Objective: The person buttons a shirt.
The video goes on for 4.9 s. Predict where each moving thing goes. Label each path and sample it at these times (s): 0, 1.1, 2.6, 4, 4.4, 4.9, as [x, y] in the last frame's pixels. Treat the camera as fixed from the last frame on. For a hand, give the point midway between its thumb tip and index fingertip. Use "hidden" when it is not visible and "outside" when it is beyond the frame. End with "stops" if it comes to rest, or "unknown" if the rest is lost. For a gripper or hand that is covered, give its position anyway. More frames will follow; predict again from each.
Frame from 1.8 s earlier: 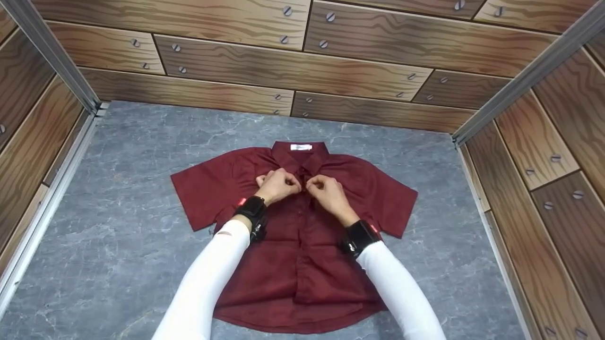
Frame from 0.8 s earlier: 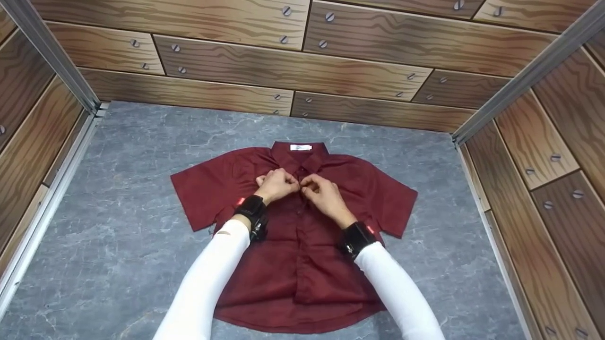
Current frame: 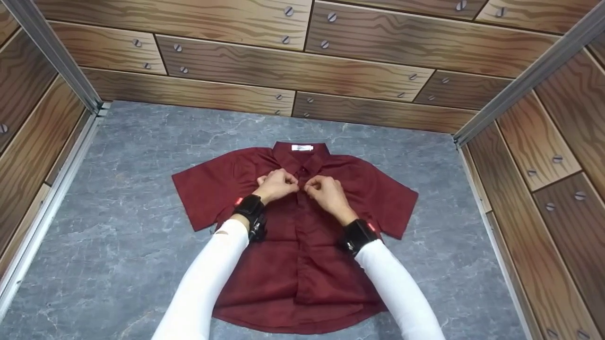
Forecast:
dark red short-sleeved shirt: [300, 229] [299, 229] [298, 222] [298, 212] stops
left hand: [307, 192] [307, 190] [284, 177] [285, 194] [297, 200] [296, 202]
right hand: [315, 191] [311, 194] [315, 177] [324, 191] [314, 200] [308, 207]

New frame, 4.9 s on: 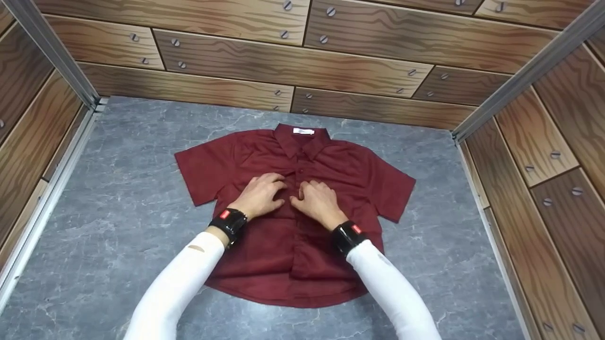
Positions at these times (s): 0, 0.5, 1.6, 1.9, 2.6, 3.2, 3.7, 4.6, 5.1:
left hand: [295, 198] [302, 194] [308, 196] [308, 196] [308, 197] [309, 199] stops
right hand: [307, 202] [316, 201] [311, 197] [312, 197] [316, 197] [318, 197] [316, 198] [313, 198] [310, 201]

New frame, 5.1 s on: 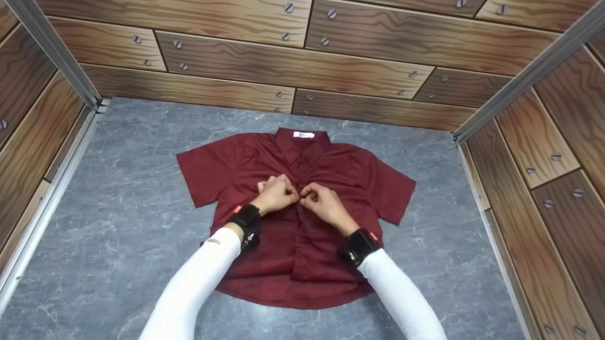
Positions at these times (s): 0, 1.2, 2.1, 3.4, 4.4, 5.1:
left hand: [306, 203] [307, 201] [306, 200] [304, 212] [282, 213] unknown
right hand: [311, 202] [315, 202] [310, 207] [315, 182] [340, 204] unknown

